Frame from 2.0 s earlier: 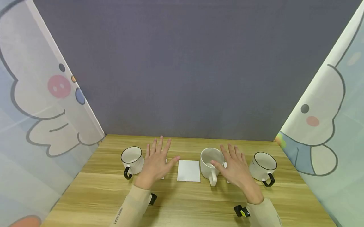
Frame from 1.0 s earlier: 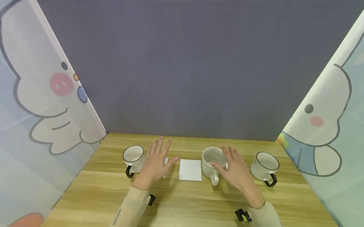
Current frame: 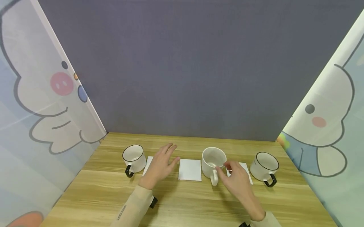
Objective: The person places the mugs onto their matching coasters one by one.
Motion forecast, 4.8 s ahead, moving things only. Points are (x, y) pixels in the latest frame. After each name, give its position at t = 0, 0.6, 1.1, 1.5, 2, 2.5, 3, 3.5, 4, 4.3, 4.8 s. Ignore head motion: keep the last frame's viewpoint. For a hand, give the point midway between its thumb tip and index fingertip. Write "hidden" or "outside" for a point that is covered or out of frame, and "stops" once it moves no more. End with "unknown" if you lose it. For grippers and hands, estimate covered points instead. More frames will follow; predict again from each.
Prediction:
left hand: (177, 154) (180, 159) (182, 164) (183, 170) (181, 176) stops
right hand: (221, 170) (216, 176) (213, 178) (212, 180) (212, 180) (213, 180) (212, 180) (211, 179) (211, 179) (211, 178) (209, 176)

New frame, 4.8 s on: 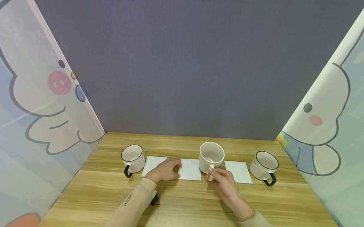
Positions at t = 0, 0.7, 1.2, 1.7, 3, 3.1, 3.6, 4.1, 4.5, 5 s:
plain white mug: (212, 158) (208, 157) (206, 156) (203, 157) (197, 156) (197, 156) (194, 156) (193, 157) stops
right hand: (208, 176) (204, 175) (202, 175) (199, 174) (192, 172) (191, 172) (189, 171) (187, 172) stops

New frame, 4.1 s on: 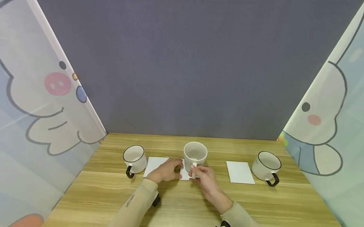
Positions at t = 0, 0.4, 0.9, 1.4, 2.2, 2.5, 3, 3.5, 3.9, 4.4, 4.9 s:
right hand: (189, 173) (188, 175) (188, 175) (188, 175) (189, 176) (196, 174) (203, 171) (212, 170) (219, 169) (230, 169) (240, 167)

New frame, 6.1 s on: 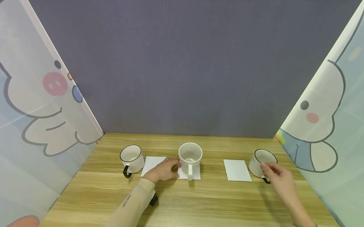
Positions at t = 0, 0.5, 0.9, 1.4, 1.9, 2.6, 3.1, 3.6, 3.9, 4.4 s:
left hand: (179, 176) (179, 176) (179, 176) (179, 176) (179, 176) (179, 176) (178, 176) (175, 168) (173, 161) (174, 152)
right hand: (265, 168) (276, 168) (280, 170) (279, 175) (272, 178) stops

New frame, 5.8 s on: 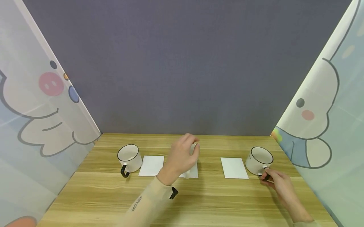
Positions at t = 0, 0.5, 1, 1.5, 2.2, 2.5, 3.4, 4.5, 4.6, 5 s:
left hand: (199, 145) (209, 149) (218, 152) (227, 162) (230, 166) (229, 168) (226, 174) stops

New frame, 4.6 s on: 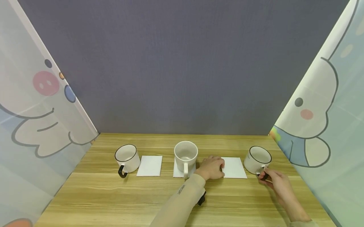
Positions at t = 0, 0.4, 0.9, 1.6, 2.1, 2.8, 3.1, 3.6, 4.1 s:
white mug with black rim and handle: (258, 161) (258, 161) (258, 161) (260, 158) (256, 157) (249, 155) (246, 155) (242, 156) (239, 156)
right hand: (265, 174) (265, 174) (265, 174) (266, 173) (263, 171) (256, 169) (252, 169) (247, 168) (244, 169)

